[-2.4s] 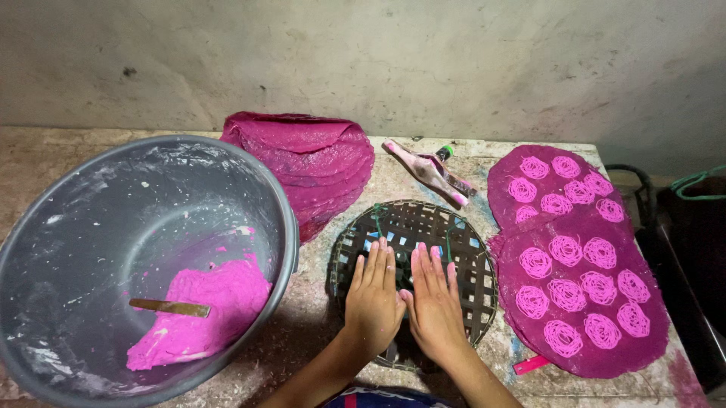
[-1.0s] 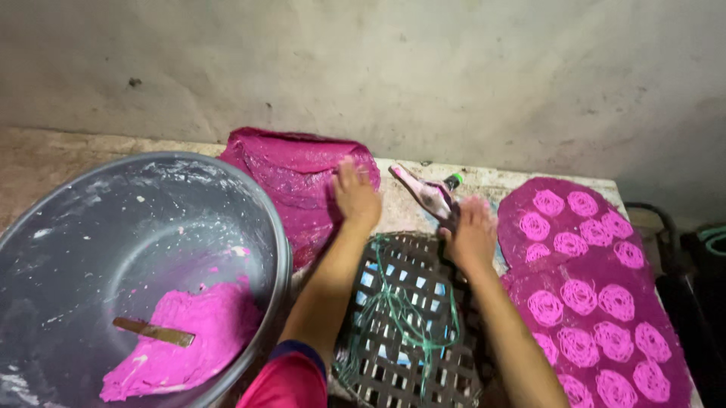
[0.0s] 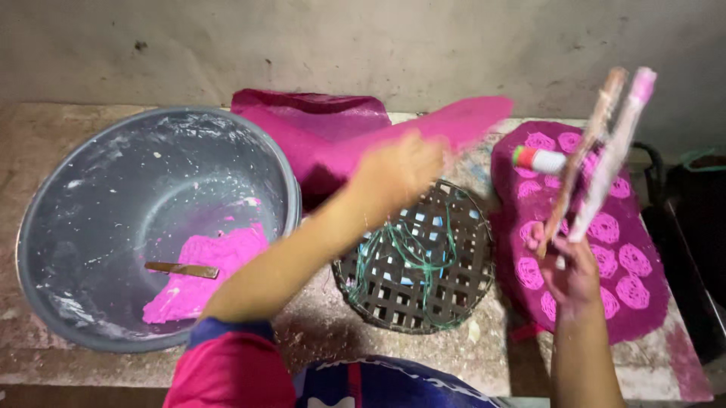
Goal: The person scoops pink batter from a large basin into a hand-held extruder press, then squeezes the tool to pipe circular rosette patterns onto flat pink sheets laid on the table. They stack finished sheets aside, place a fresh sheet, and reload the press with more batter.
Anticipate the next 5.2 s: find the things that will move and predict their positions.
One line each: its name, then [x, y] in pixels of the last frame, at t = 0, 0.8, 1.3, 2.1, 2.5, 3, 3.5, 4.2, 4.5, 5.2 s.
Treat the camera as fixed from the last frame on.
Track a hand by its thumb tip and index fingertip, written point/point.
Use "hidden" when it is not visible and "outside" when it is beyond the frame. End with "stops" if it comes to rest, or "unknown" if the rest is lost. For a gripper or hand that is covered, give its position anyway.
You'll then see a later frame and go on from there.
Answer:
wooden hand-held extruder press: [596, 164] [557, 272] [524, 277] [379, 263] [380, 259] [396, 252] [411, 229] [100, 355] [87, 286] [45, 237]
flat wooden spatula stick: [181, 270] [181, 270] [181, 270] [181, 270] [181, 270] [181, 270] [181, 270] hidden hidden [197, 220]
round magenta sheet: [391, 138] [413, 252] [415, 250] [420, 242] stops
left hand: [418, 175]/[444, 158] [314, 162]/[325, 170] [403, 247]/[400, 207] [307, 207]/[325, 227] [310, 204]/[326, 223] [354, 214]/[384, 228] [366, 274]/[360, 233] [83, 326]/[126, 299] [79, 314]/[119, 310] [77, 259]/[66, 233]
right hand: [556, 239]/[551, 215] [521, 347]/[530, 307] [543, 331]/[502, 323] [411, 273]/[427, 294] [411, 270]/[421, 284] [432, 261]/[448, 279] [443, 256]/[446, 256] [189, 407]/[225, 365] [182, 241]/[173, 234] [224, 241]/[230, 239]

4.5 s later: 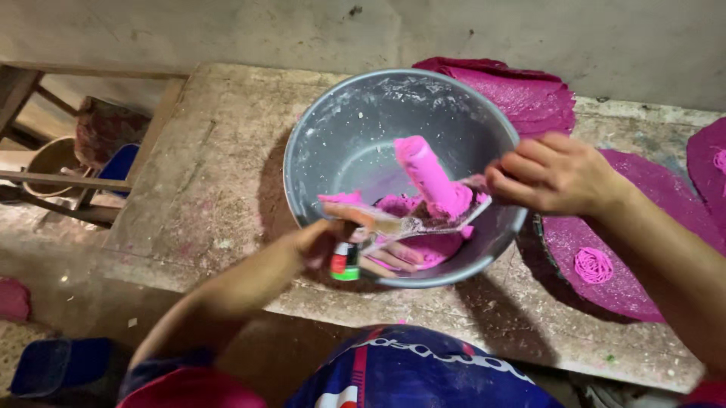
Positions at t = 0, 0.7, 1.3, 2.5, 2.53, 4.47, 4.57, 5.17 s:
wooden hand-held extruder press: [403, 215] [336, 176] [335, 172] [355, 145] [355, 145] [371, 178] [366, 175] [361, 145]
flat wooden spatula stick: hidden [412, 185] [420, 244] [399, 207] [398, 200] [419, 188] [425, 181] [411, 175]
left hand: [355, 244]/[379, 247] [341, 196]/[335, 172] [345, 184]/[336, 163] [361, 170]/[339, 126] [362, 170]/[339, 126] [354, 194]/[364, 168] [361, 191]/[363, 156] [360, 166]/[337, 127]
right hand: [492, 184]/[495, 175] [417, 203]/[418, 202] [430, 253]/[412, 246] [418, 228]/[406, 199] [425, 220]/[414, 193] [456, 191]/[435, 179] [467, 189]/[443, 177] [426, 202]/[411, 174]

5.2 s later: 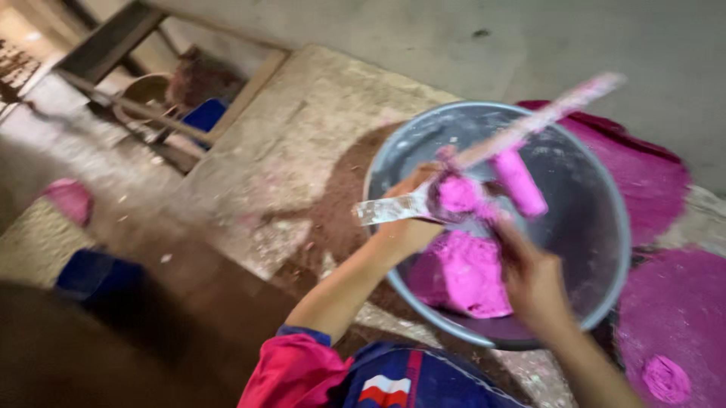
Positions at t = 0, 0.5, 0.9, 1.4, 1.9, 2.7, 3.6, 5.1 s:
wooden hand-held extruder press: [465, 181] [444, 166] [523, 240] outside outside outside outside outside
flat wooden spatula stick: [495, 220] [467, 229] [453, 243] [437, 260] stops
left hand: [455, 201]/[447, 156] [438, 184]/[418, 132] [479, 281]/[488, 270] outside/[694, 400] outside outside [691, 347]/[689, 379] outside
right hand: [510, 258]/[503, 224] [492, 263]/[486, 236] [617, 277]/[583, 214] outside outside outside outside outside

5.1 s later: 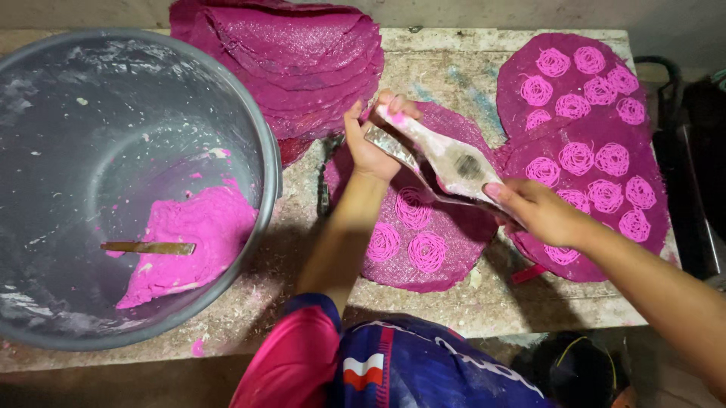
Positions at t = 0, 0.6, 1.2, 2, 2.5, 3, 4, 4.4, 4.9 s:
wooden hand-held extruder press: [451, 165] [485, 177] [491, 211] [508, 184] [522, 179] [499, 150] [521, 136] [556, 128] [607, 172]
left hand: [360, 102]/[388, 107] [388, 156]/[400, 146] [407, 119]/[432, 146] [439, 113]/[468, 139] [446, 149]/[461, 148] [421, 72]/[442, 102] [467, 107]/[489, 138] [452, 142]/[457, 131] [486, 173]/[492, 158]
right hand: [494, 188]/[497, 217] [519, 204]/[507, 232] [530, 232]/[533, 266] [547, 214]/[543, 233] [554, 206]/[544, 232] [538, 169]/[536, 191] [556, 161]/[552, 179] [582, 165]/[561, 184] [635, 232]/[585, 238]

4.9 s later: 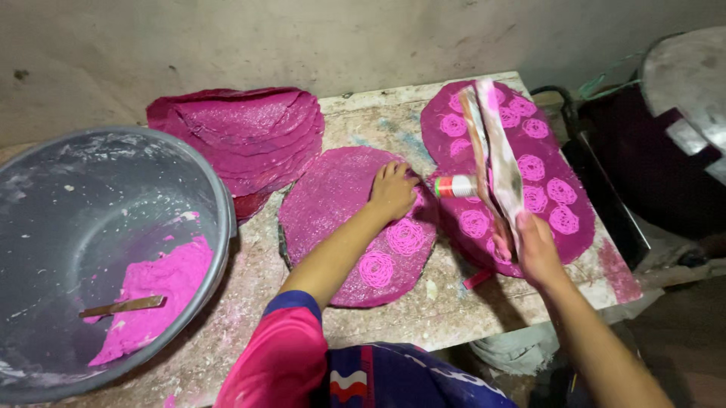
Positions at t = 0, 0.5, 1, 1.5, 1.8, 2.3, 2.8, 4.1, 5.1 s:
wooden hand-held extruder press: [495, 170] [550, 222] [389, 221] [48, 235] [61, 235] [50, 302] [76, 320] [121, 288] [34, 339]
left hand: [417, 193]/[420, 181] [416, 181]/[431, 166] [285, 200]/[301, 159] outside outside [90, 293]/[131, 275] [85, 312]/[114, 298] [109, 326]/[120, 327] [31, 337]/[10, 302]
right hand: [526, 212]/[499, 228] [577, 265]/[526, 267] [412, 246]/[379, 273] [92, 239]/[145, 234] [106, 238]/[157, 238] [17, 346]/[65, 302] [75, 369]/[109, 338] [150, 287]/[83, 283] [290, 297]/[298, 297]

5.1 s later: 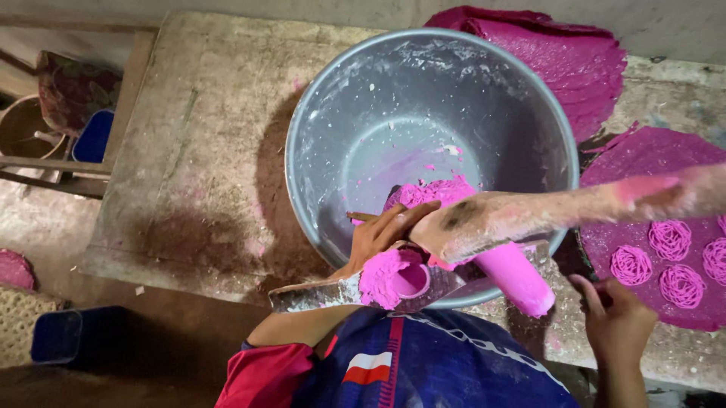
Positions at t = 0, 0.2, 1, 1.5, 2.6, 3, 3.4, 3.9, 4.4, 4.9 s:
wooden hand-held extruder press: [442, 255] [432, 249] [351, 190] [359, 180] [387, 132] [388, 135] [418, 185] [406, 166] [370, 148] [380, 138]
flat wooden spatula stick: [365, 216] [365, 216] [418, 241] [471, 266] [457, 191] [435, 200] [438, 205] [443, 215] [458, 182] [430, 178]
left hand: [426, 248]/[429, 211] [419, 245]/[419, 214] [367, 205]/[355, 170] [372, 202]/[360, 163] [398, 159]/[374, 97] [388, 149]/[356, 89] [427, 214]/[432, 162] [411, 195]/[409, 164] [386, 171]/[375, 135] [386, 160]/[376, 127]
right hand: [580, 281]/[584, 283] [566, 269]/[580, 261] [452, 237]/[440, 231] [509, 267]/[482, 261] [471, 216]/[458, 190] [468, 217]/[454, 193] [463, 226]/[457, 214] [485, 225]/[469, 195] [498, 206]/[483, 173] [452, 209]/[442, 180]

